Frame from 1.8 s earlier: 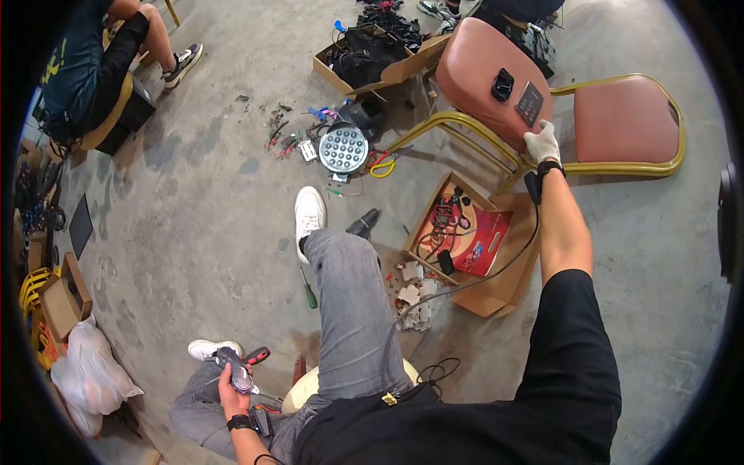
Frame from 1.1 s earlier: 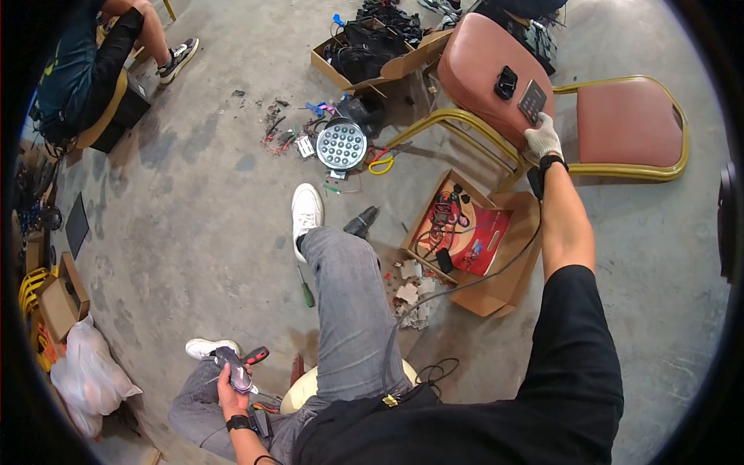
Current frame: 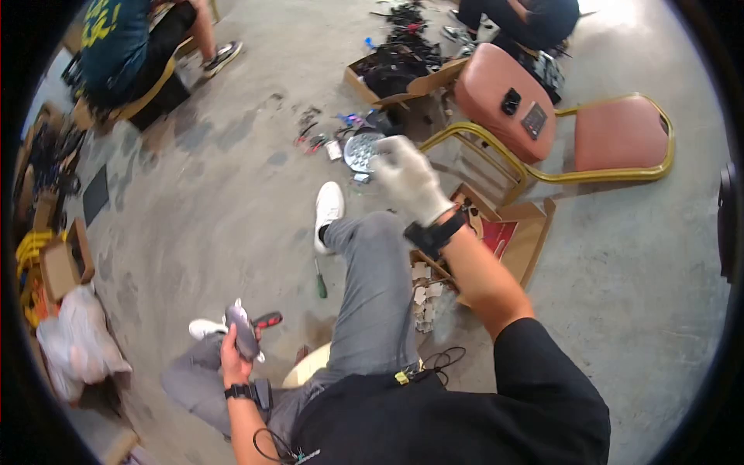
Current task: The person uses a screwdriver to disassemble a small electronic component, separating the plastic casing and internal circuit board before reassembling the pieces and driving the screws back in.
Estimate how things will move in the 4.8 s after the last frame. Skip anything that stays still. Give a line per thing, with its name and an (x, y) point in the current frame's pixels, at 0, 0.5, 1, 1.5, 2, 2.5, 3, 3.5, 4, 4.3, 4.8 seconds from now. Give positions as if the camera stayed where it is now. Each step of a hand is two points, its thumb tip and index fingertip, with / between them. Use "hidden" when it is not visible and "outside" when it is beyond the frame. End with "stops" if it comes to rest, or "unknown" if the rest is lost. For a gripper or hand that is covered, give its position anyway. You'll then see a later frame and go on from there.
dark oval electronic component with white tabs: (243, 330) (237, 342) stops
screwdriver with black and red handle: (260, 323) (251, 337) (265, 296) (268, 321) (264, 326) (265, 328) (269, 327) (267, 327) (270, 322) (271, 328) (268, 329)
left hand: (229, 324)/(240, 316) (211, 332)/(236, 321) (220, 336)/(232, 323) stops
right hand: (375, 160)/(382, 148) (266, 341)/(264, 325) (287, 307)/(283, 292) (287, 315)/(281, 303) (280, 320)/(276, 310) (275, 313)/(278, 311) (277, 305)/(281, 311) (276, 312)/(276, 308) (279, 305)/(279, 303) stops

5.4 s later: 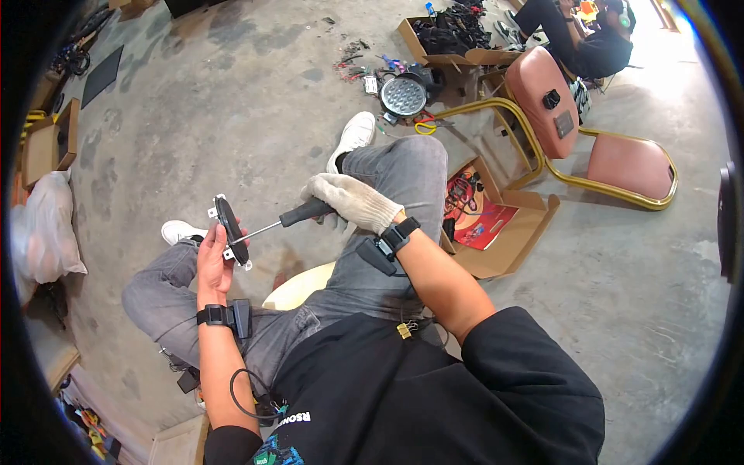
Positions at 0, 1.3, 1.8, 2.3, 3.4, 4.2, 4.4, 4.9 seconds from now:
right hand: (317, 195)/(308, 202) (314, 197)/(307, 196) (315, 191)/(309, 194) (310, 190)/(304, 195) (309, 191)/(302, 193) (312, 184)/(303, 185) stops

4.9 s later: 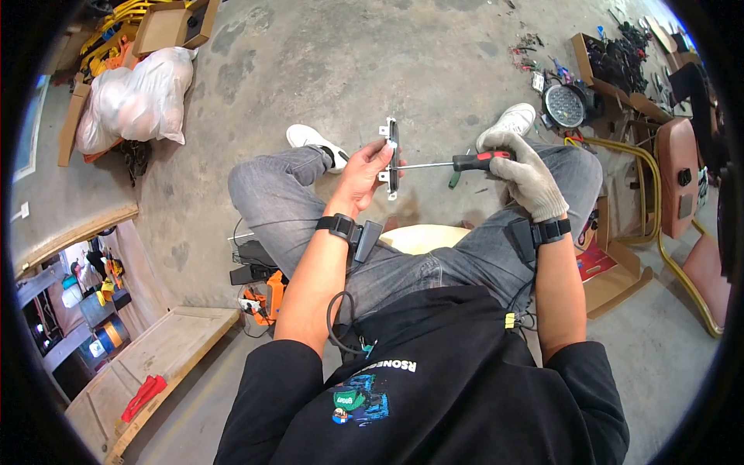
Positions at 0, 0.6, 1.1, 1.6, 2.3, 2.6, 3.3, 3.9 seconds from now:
dark oval electronic component with white tabs: (393, 156) (393, 156) (392, 157) (389, 160) (391, 157) (394, 161) (404, 169) (406, 178)
screwdriver with black and red handle: (458, 163) (460, 162) (460, 162) (464, 156) (489, 131) (487, 144) (415, 163) (411, 171)
left hand: (388, 146)/(397, 144) (389, 147)/(396, 145) (389, 146)/(395, 146) (387, 147)/(391, 150) (386, 146)/(394, 149) (390, 148)/(397, 154) (405, 159)/(405, 158) (405, 177)/(407, 166)
right hand: (499, 149)/(486, 143) (496, 160)/(487, 148) (497, 161)/(488, 146) (498, 152)/(487, 145) (507, 141)/(493, 146) (489, 174)/(481, 156) (413, 181)/(417, 166) (414, 186)/(416, 172)

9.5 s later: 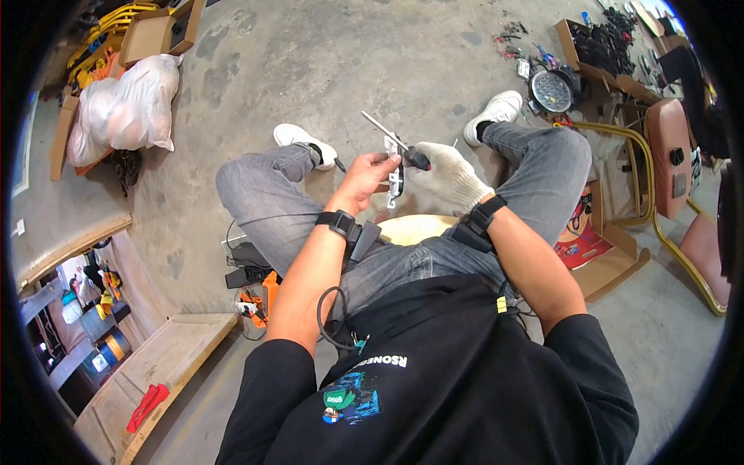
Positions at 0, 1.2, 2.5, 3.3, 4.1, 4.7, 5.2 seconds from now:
dark oval electronic component with white tabs: (395, 170) (377, 161) (397, 151) (387, 155) (386, 154) (401, 167) (377, 144)
screwdriver with black and red handle: (410, 153) (437, 135) (421, 152) (420, 153) (428, 146) (442, 129) (444, 136)
left hand: (397, 159)/(400, 159) (378, 149)/(379, 155) (397, 157)/(402, 140) (362, 134)/(395, 131) (356, 141)/(391, 129) (386, 154)/(404, 156) (362, 137)/(386, 143)
right hand: (409, 172)/(411, 161) (433, 151)/(438, 157) (402, 168)/(418, 156) (406, 169)/(419, 154) (416, 154)/(414, 152) (430, 145)/(431, 128) (444, 154)/(446, 134)

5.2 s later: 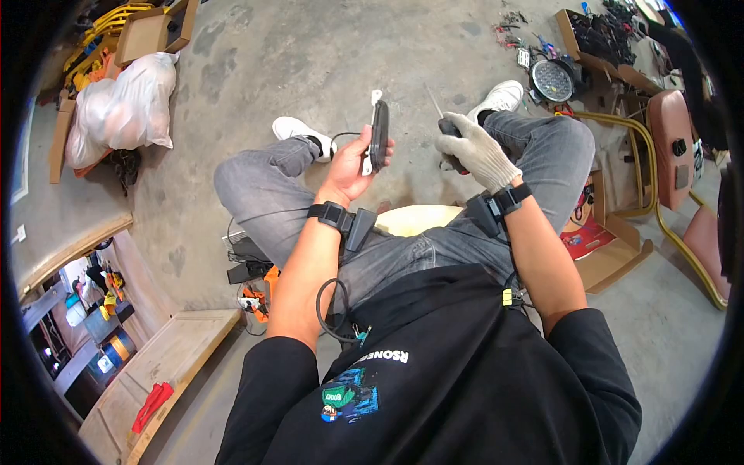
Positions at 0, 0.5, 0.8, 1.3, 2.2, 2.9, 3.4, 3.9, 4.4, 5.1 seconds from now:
dark oval electronic component with white tabs: (378, 134) (367, 126) (366, 124) (364, 123) (367, 124) stops
screwdriver with black and red handle: (445, 124) (447, 123) (441, 128) (435, 140) (436, 143) (435, 144) (436, 141) stops
left hand: (362, 127)/(386, 133) (355, 125)/(374, 127) stops
right hand: (446, 143)/(447, 123) (476, 137)/(471, 121) (481, 121)/(472, 116) (470, 134)/(463, 127) (477, 119)/(463, 133) (471, 127)/(464, 129) (473, 128)/(465, 125) (480, 112)/(464, 118) (478, 119)/(466, 118) (477, 119)/(466, 118)

